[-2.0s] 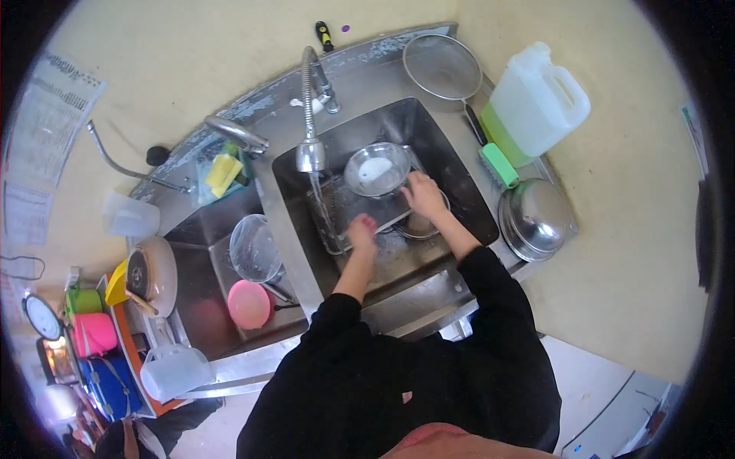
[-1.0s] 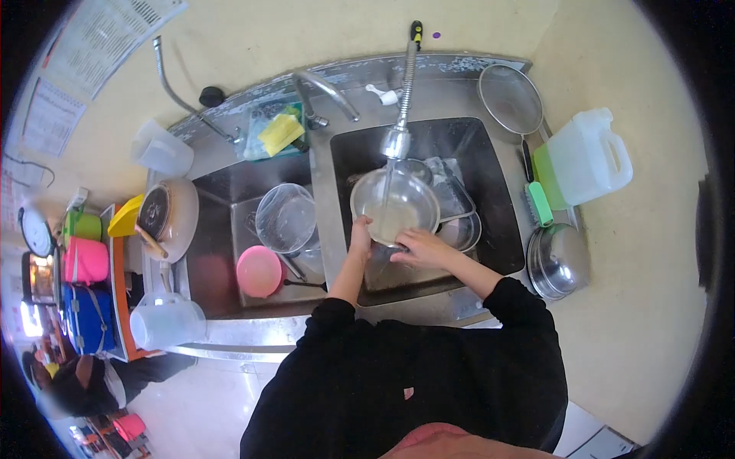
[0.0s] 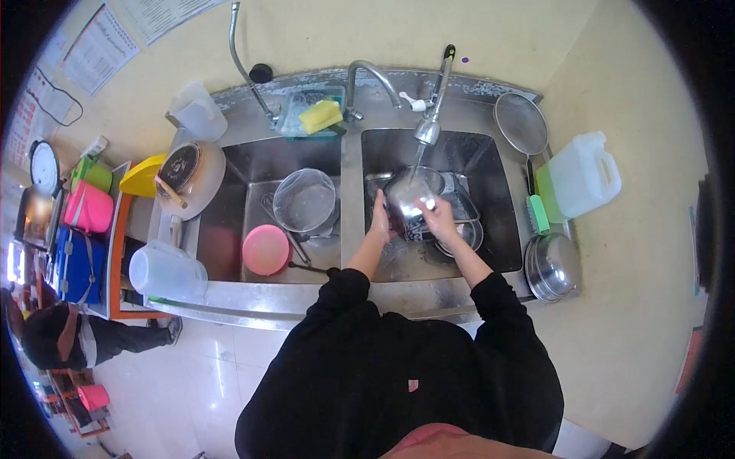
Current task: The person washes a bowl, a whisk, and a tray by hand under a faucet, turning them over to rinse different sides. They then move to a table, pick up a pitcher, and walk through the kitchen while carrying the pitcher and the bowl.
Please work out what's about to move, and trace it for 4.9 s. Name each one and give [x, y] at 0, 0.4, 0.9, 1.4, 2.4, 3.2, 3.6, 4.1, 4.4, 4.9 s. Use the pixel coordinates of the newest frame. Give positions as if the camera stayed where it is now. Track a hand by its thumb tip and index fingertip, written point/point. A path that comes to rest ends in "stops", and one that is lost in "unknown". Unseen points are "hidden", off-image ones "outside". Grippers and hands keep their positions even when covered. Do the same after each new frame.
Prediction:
large steel bowl: [409, 203] [414, 206] [398, 223] [405, 202] [407, 211] [424, 201] [421, 201] [420, 208] [462, 212] [565, 265]
left hand: [379, 190]/[395, 200] [376, 193]/[385, 196] [378, 186]/[389, 197] [372, 192]/[385, 196] [383, 219]/[386, 222] [386, 196]/[404, 199] [390, 192]/[401, 196] [384, 186]/[403, 202] [424, 194]/[439, 198] [542, 238]/[537, 243]
right hand: [420, 204]/[419, 205] [448, 208]/[442, 211] [395, 175]/[400, 179] [439, 204]/[444, 197] [396, 219]/[396, 214] [388, 207]/[395, 192] [406, 211]/[403, 201] [415, 234]/[418, 230] [503, 216]/[487, 218] [583, 290]/[586, 280]

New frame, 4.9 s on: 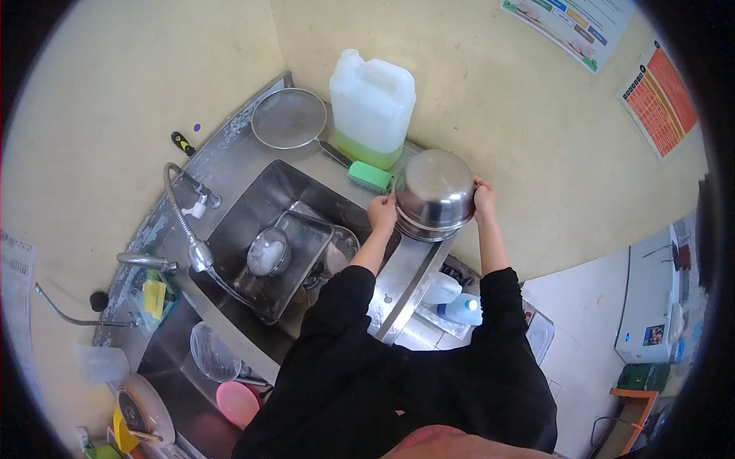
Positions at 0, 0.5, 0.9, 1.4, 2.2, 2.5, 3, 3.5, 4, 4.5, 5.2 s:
small steel bowl: [269, 251] [269, 251] [262, 253] [271, 264] [244, 282] [269, 299] [274, 302] [266, 297] [273, 304] [250, 308] [268, 298]
left hand: [390, 194]/[392, 202] [360, 214]/[362, 217] [251, 307]/[256, 311] [265, 297]/[270, 294] [230, 313]/[250, 298] [256, 325]/[254, 314] [257, 331]/[257, 318] [239, 321]/[257, 306] [234, 317]/[247, 308] [214, 322]/[225, 311] [245, 313]/[263, 304]
right hand: [475, 186]/[468, 175] [479, 183]/[487, 175] [278, 263]/[277, 257] [268, 279]/[266, 274] [246, 300]/[244, 296] [269, 313]/[277, 305] [279, 330]/[268, 318] [266, 270]/[265, 274] [240, 290]/[246, 286] [249, 287]/[255, 293] [276, 344]/[271, 330]

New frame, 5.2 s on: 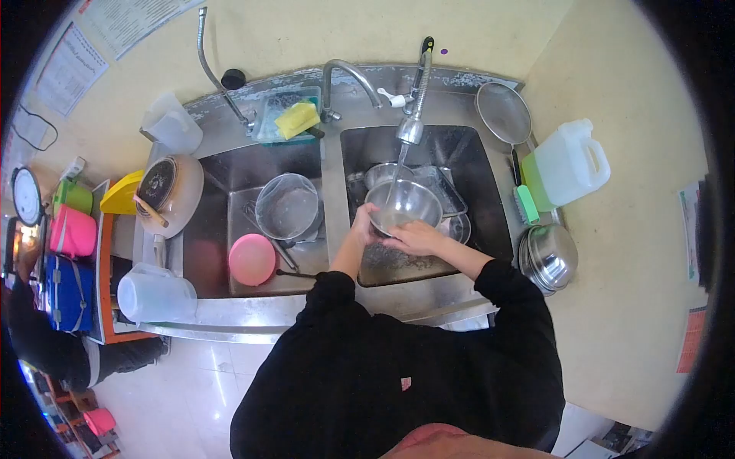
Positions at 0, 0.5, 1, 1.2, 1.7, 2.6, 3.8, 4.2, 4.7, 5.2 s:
left hand: [376, 202]/[388, 209] [372, 221]/[380, 221] [373, 216]/[384, 217] [354, 203]/[382, 217] [367, 193]/[375, 200] [385, 188]/[396, 200] [376, 203]/[394, 211] [393, 187]/[395, 188] [374, 193]/[382, 202] [367, 206]/[386, 208]
right hand: [390, 244]/[390, 232] [381, 228]/[379, 203] [399, 237]/[398, 219] [394, 232]/[399, 227] [389, 200]/[395, 189] [395, 216]/[398, 212] [393, 219]/[391, 211] [408, 231]/[413, 224] [424, 192]/[416, 195] [440, 198]/[427, 203]

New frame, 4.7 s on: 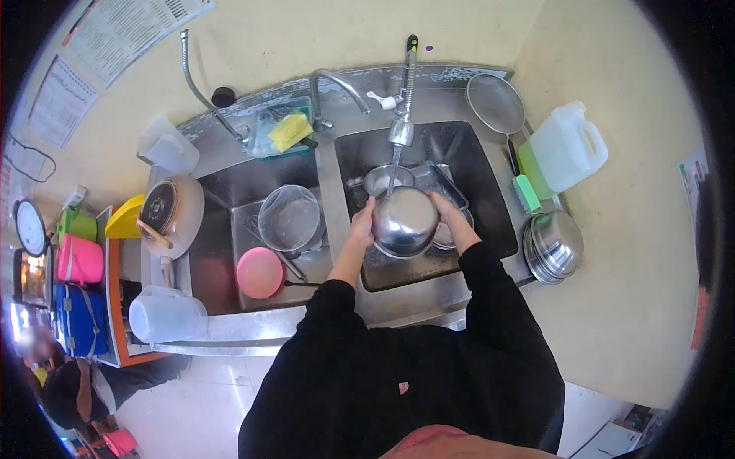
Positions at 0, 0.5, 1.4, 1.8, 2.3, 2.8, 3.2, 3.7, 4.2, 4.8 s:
small steel bowl: [405, 223] [400, 212] [572, 223] [565, 220] stops
small steel bowl: [388, 180] [388, 180] [388, 180] [388, 180] [389, 184] [380, 208] [393, 220] [393, 210] [403, 208] [399, 221]
left hand: [372, 198]/[381, 206] [367, 211]/[386, 211] [571, 237]/[564, 213] [557, 235]/[551, 212] [379, 203]/[388, 209] [360, 214]/[373, 213] [362, 208]/[372, 212] [355, 213]/[368, 211] [378, 209]/[394, 212] [375, 228]/[390, 227]
right hand: [423, 191]/[415, 195] [439, 196]/[427, 202] [593, 222]/[584, 229] [588, 223]/[592, 233] [402, 194]/[403, 182] [400, 202]/[399, 202] [413, 199]/[417, 194] [409, 201]/[418, 190] [392, 243]/[401, 235] [383, 226]/[383, 221]

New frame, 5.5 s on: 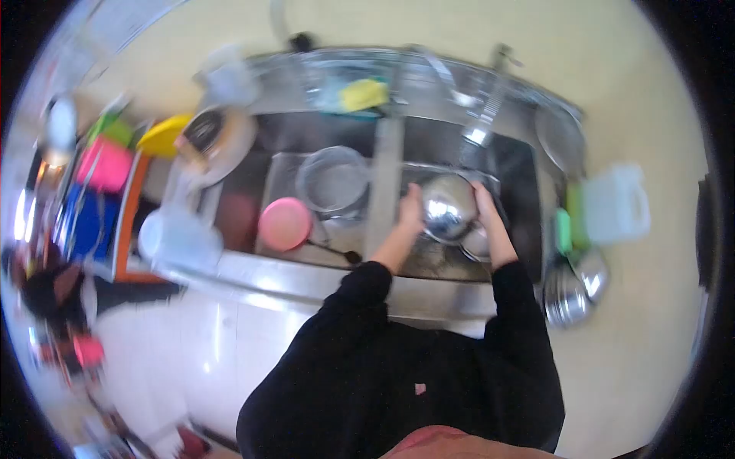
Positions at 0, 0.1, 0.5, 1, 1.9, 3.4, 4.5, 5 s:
small steel bowl: [448, 207] [434, 208] [445, 200] [455, 205] [451, 204] [458, 214] [460, 216] [440, 242]
left hand: [411, 184]/[426, 193] [410, 186]/[425, 199] [408, 191]/[432, 194] [428, 202]/[440, 205] [419, 178]/[438, 196] [430, 215]/[430, 218] [444, 193]/[443, 211] [408, 218]/[421, 227]
right hand: [470, 182]/[464, 184] [445, 186]/[449, 174] [480, 178]/[470, 177] [444, 207]/[448, 200] [456, 202]/[456, 204] [441, 202]/[446, 194] [445, 84]/[445, 78] [463, 95]/[462, 84]

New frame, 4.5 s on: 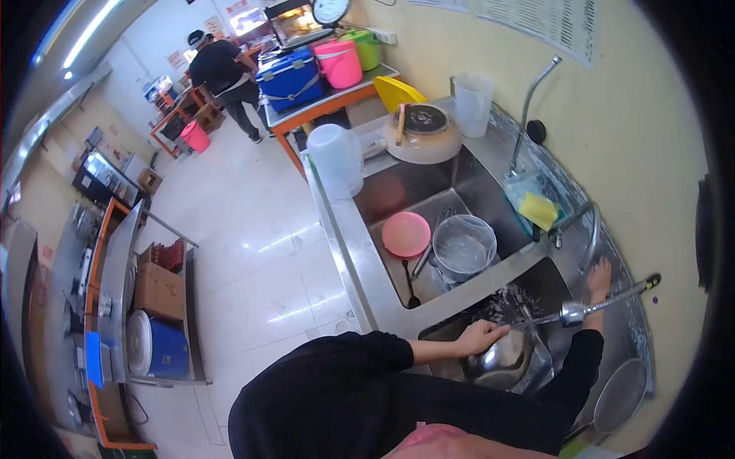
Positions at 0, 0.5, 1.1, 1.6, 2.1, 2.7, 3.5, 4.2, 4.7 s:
small steel bowl: [497, 355] [468, 353] [420, 299] [362, 278] [339, 242] [242, 209] [118, 228] [120, 244] [115, 237]
translucent plastic pitcher: [335, 160] [335, 160] [335, 160] [332, 160] [317, 165] [218, 155] [151, 181] [111, 214] [109, 211]
left hand: [508, 329]/[494, 341] [470, 315]/[469, 332] [383, 260]/[404, 282] [347, 252]/[364, 271] [319, 220]/[332, 237] [225, 206]/[236, 206] [117, 241]/[116, 237] [116, 254]/[118, 252] [112, 241]/[115, 245]
right hand: [596, 264]/[601, 259] [597, 283]/[604, 275] [467, 324]/[486, 317] [306, 150]/[323, 120] [297, 148]/[306, 120] [202, 144]/[203, 122] [151, 164]/[151, 168] [110, 214]/[108, 206] [114, 213]/[113, 205]

